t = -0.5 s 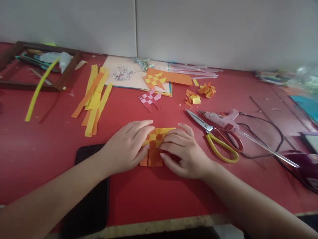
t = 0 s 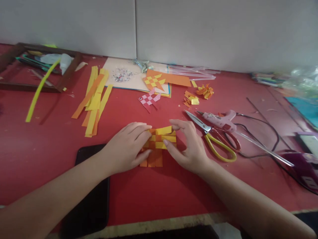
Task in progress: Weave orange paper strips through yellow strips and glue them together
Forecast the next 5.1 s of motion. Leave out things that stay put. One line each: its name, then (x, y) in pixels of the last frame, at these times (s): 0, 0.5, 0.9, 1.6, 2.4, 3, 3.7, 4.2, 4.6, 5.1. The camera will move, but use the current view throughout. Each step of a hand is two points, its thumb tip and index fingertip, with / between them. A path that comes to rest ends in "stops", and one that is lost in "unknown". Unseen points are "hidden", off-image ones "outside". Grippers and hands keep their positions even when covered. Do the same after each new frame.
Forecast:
pink hot glue gun: (222, 122) (222, 122) (222, 122) (222, 122) (222, 122) (222, 122) (220, 121) (206, 129) (189, 140) (186, 139)
left hand: (149, 149)/(152, 137) (152, 148)/(158, 143) (151, 149)/(155, 145) (149, 147)/(160, 138) (148, 145)/(152, 134) (148, 144)/(150, 144) (147, 146)/(153, 140) (147, 148)/(151, 145) stops
right hand: (167, 140)/(170, 122) (168, 150)/(160, 128) (175, 143)/(167, 135) (162, 159)/(151, 149) (161, 146)/(158, 137) (158, 149)/(149, 139) (227, 119)/(215, 115) unknown

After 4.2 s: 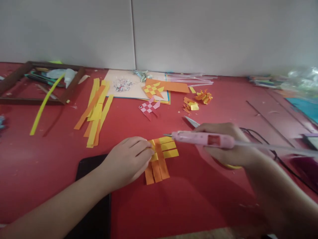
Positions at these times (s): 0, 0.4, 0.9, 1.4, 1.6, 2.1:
pink hot glue gun: (208, 135) (191, 147) (187, 147) (188, 145) (184, 140) hidden

